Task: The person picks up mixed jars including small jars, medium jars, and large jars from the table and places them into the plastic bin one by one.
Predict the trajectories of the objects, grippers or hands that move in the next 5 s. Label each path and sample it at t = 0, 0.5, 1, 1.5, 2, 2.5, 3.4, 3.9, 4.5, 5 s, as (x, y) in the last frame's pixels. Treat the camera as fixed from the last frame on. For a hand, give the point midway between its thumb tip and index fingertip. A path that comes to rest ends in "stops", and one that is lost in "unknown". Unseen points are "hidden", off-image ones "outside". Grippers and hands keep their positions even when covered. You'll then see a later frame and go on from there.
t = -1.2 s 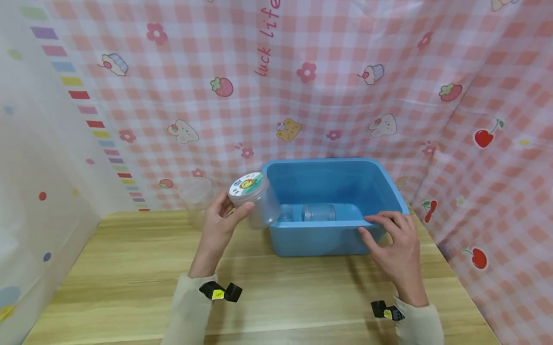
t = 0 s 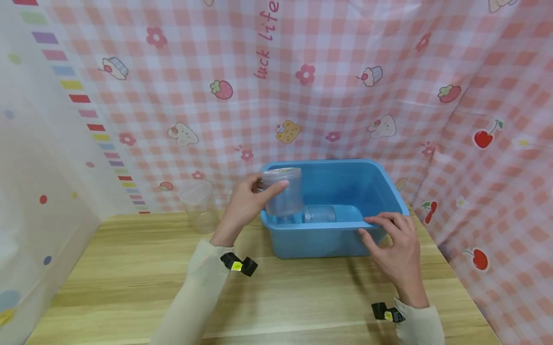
medium clear jar with colorful lid label: (283, 192) (310, 213) stops
large clear jar with translucent lid: (200, 206) (200, 206) (200, 206) (200, 206) (200, 206) (200, 206) (200, 206) (202, 206) (204, 205) (214, 208)
left hand: (279, 182) (280, 176) (269, 176) (252, 175) (234, 176) (218, 177) (201, 185) (195, 195) (202, 200) (211, 200)

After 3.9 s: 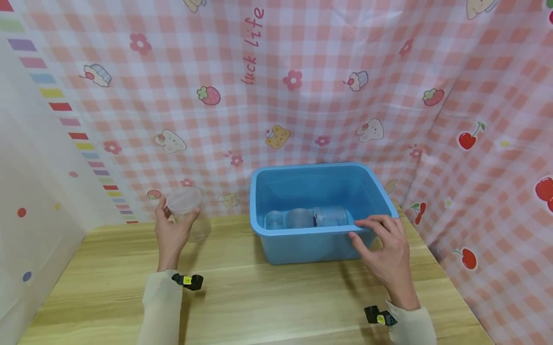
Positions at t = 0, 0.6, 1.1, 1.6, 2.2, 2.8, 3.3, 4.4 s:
large clear jar with translucent lid: (189, 214) (192, 213) (202, 216) (215, 214) (219, 211) (216, 206) (210, 201) (257, 187)
left hand: (185, 202) (192, 207) (201, 206) (212, 203) (216, 201) (213, 200) (206, 196) (246, 176)

